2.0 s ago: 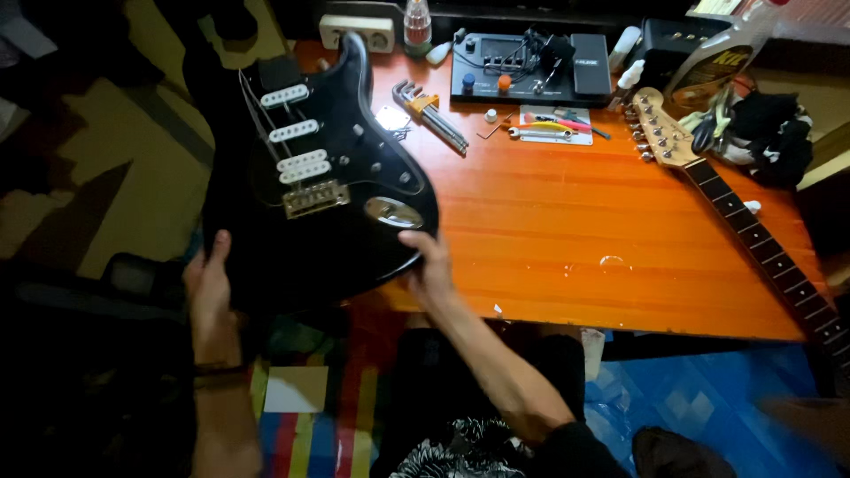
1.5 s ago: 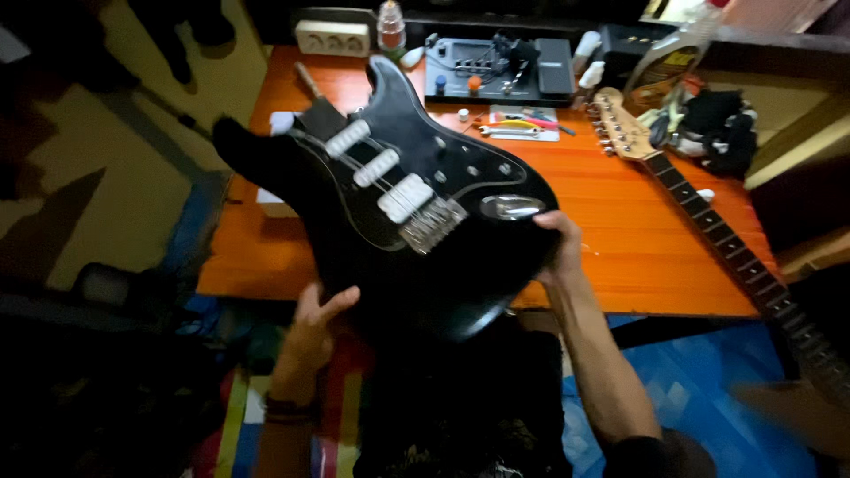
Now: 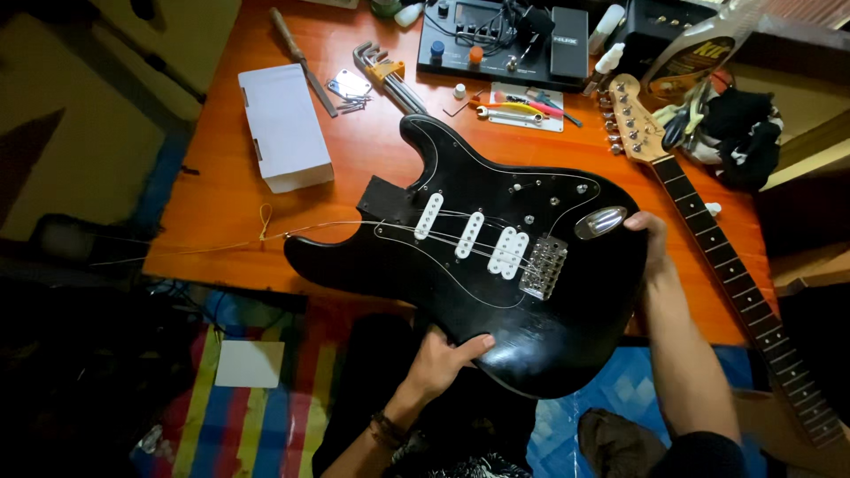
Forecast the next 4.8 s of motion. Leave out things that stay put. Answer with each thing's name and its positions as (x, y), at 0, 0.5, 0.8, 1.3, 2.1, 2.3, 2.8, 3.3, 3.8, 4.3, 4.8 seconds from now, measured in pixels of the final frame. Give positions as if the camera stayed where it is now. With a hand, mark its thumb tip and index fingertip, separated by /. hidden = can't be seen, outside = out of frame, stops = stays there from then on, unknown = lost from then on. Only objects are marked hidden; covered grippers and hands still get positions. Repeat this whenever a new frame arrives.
black electric guitar body: (489, 252) (496, 250) (507, 244) (510, 235) (497, 227) (495, 227) (489, 228) (492, 222) (494, 223) stops
left hand: (491, 341)/(492, 326) (504, 335)/(504, 324) (523, 326)/(513, 331) (538, 308)/(534, 298) (521, 292)/(525, 310) (521, 298)/(527, 309) (513, 301)/(501, 309) (512, 277)/(507, 308) (512, 283)/(508, 314) (513, 288)/(518, 319) (405, 307)/(411, 299)
right hand: (630, 219)/(587, 209) (630, 209)/(588, 203) (636, 201)/(605, 200) (612, 181)/(606, 185) (597, 151)/(592, 152) (594, 152)/(591, 155) (584, 155)/(593, 179) (584, 142)/(598, 173) (585, 142)/(599, 173) (589, 140)/(596, 168) (618, 242)/(632, 217)

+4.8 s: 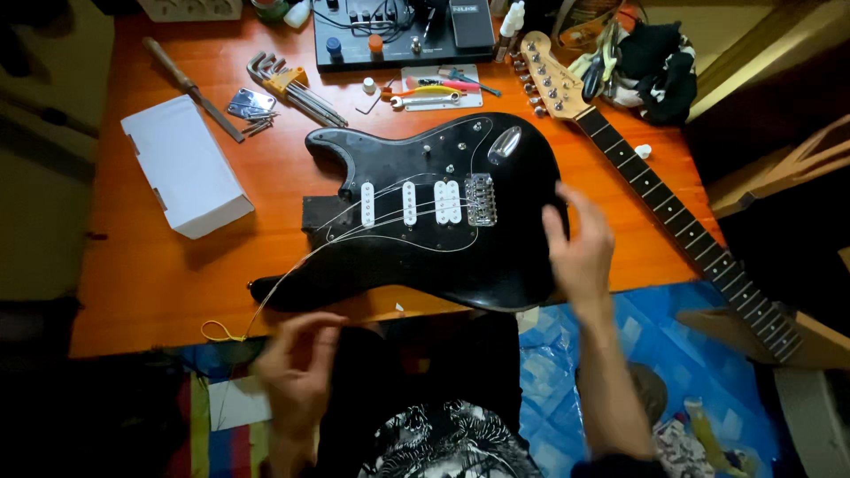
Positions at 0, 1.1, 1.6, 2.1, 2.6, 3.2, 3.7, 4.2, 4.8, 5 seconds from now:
bunch of loose guitar strings: (308, 258) (380, 320) (494, 357) (537, 310) (542, 289) (556, 282) (544, 286) (516, 305) (495, 297) (501, 290)
left hand: (342, 334)/(348, 323) (342, 373)/(351, 366) (460, 423)/(462, 423) (528, 419)/(523, 412) (529, 420)/(532, 412) (425, 324)/(432, 297) (460, 280)/(444, 230) (472, 293)/(461, 246) (502, 305)/(469, 255) (508, 296)/(527, 290)
right hand: (544, 215)/(554, 186) (513, 297)/(525, 261) (535, 298)/(517, 272) (501, 323)/(512, 276) (543, 301)/(532, 309) (563, 290)/(550, 297) (550, 293)/(539, 301) (516, 312)/(507, 315) (494, 331)/(484, 349) (496, 336)/(487, 320)

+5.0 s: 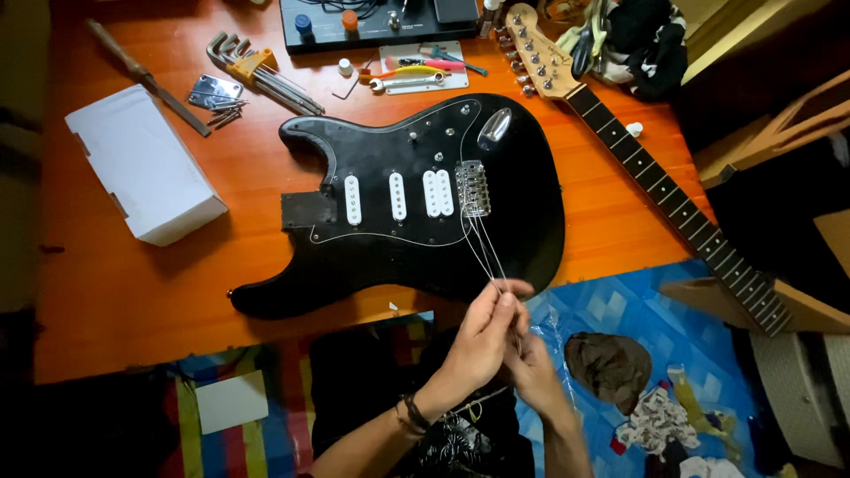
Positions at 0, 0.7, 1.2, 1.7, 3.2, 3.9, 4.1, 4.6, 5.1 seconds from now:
guitar neck with headstock: (630, 154) (630, 154) (630, 154) (630, 154) (630, 154) (630, 154) (630, 154) (644, 167) (640, 164)
bunch of loose guitar strings: (502, 285) (523, 291) (504, 300) (464, 294) (463, 288) (383, 278) stops
left hand: (513, 295)/(531, 286) (543, 306)/(551, 325) (519, 312)/(526, 335) (477, 308)/(481, 332) (435, 369)/(440, 335) (321, 322)/(293, 254) (323, 324)/(297, 259) (340, 302)/(292, 257) (347, 300)/(300, 258)
right hand: (499, 334)/(487, 315) (551, 365)/(534, 353) (539, 296)/(531, 289) (517, 293)/(509, 290) (451, 294)/(448, 276) (451, 298)/(468, 253) (533, 246)/(563, 222) (634, 201)/(676, 165) (646, 194)/(678, 174)

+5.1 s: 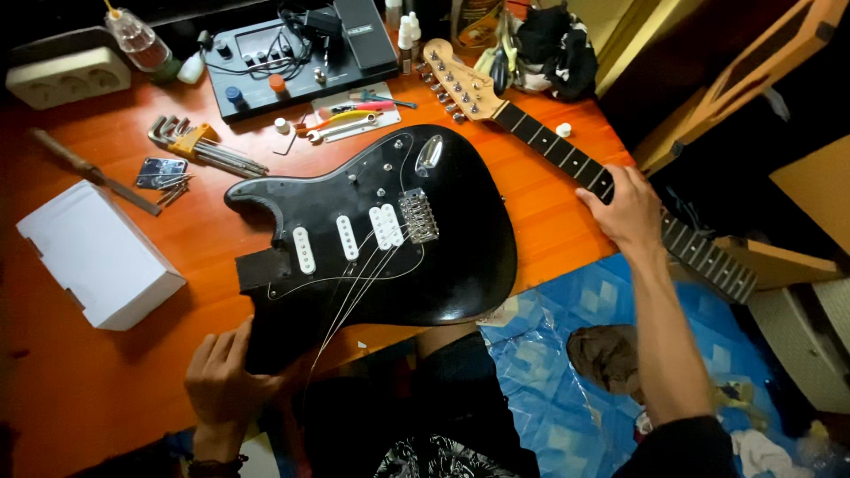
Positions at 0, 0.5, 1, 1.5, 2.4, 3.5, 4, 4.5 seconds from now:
black electric guitar body: (371, 243) (386, 242) (421, 237) (447, 229) (471, 226) (474, 218) stops
guitar neck with headstock: (571, 162) (611, 143) (533, 167) (328, 194) (116, 330) (122, 340) (128, 323) (119, 307)
white cardboard box: (100, 255) (100, 255) (100, 255) (100, 255) (100, 255) (100, 255) (67, 250) (46, 250)
left hand: (307, 350)/(252, 319) (323, 350)/(266, 314) (351, 336)/(303, 306) (384, 322)/(334, 294) (391, 332)/(356, 292) (171, 330)/(75, 320) (156, 322)/(99, 294) (121, 314)/(32, 307)
right hand: (579, 190)/(603, 166) (619, 188)/(652, 155) (572, 218)/(595, 174) (443, 240)/(444, 179) (257, 306)/(230, 260) (219, 327)/(195, 287) (213, 320)/(202, 279) (189, 313)/(185, 266)

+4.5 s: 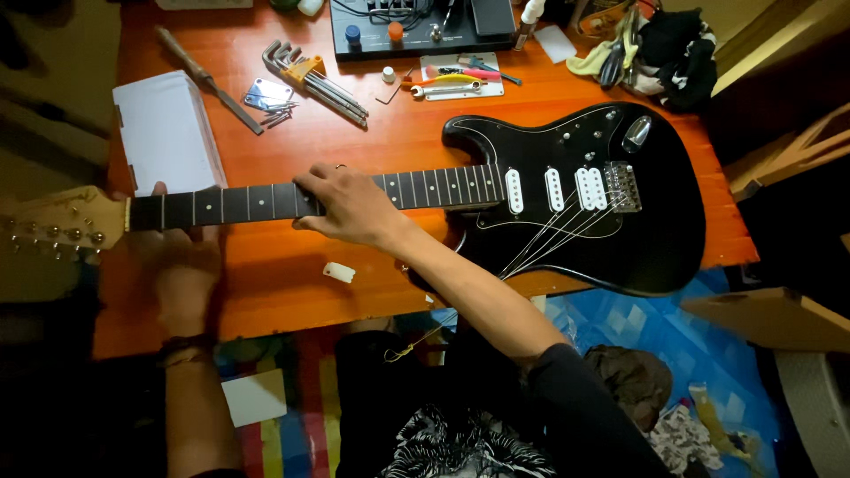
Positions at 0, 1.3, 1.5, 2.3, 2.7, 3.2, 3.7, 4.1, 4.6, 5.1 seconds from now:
guitar neck with headstock: (246, 203) (251, 203) (252, 206) (264, 216) (256, 214) (235, 210) (248, 205) (254, 208) (257, 206) (262, 209)
left hand: (223, 215)/(155, 187) (186, 241)/(144, 234) (219, 230)/(180, 179) (237, 209)/(240, 213) (230, 212)/(236, 207) (207, 203)/(217, 197) (216, 205)/(223, 203) (220, 194)/(221, 209) (213, 207)/(221, 213) (228, 211)/(232, 209)
right hand: (293, 227)/(296, 182) (295, 226)/(301, 185) (293, 230)/(302, 193) (314, 227)/(311, 188) (418, 163)/(438, 177) (401, 168)/(431, 183) (417, 166)/(445, 182) (460, 174)/(455, 173) (476, 222)/(460, 179) (476, 222)/(464, 178)

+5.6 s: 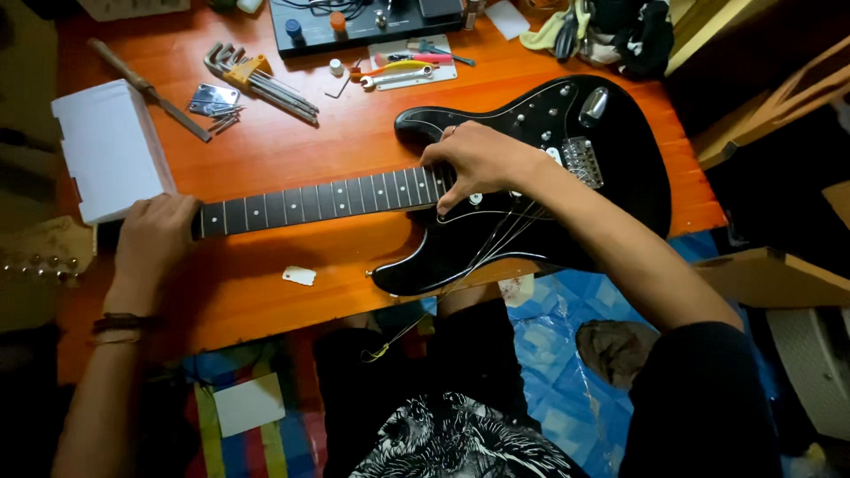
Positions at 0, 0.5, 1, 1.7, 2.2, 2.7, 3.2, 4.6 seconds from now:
left hand: (186, 221)/(192, 217) (187, 215)/(185, 217) (186, 212)/(196, 213) (187, 213)/(191, 215) (196, 215)/(199, 218) (198, 216)/(197, 220) (199, 216)/(201, 215) (270, 252)/(255, 200)
right hand: (443, 216)/(426, 170) (444, 220)/(426, 167) (463, 211)/(430, 166) (453, 186)/(430, 168) (451, 186)/(431, 172) (364, 172)/(402, 184) (365, 167)/(397, 188) (377, 170)/(386, 167)

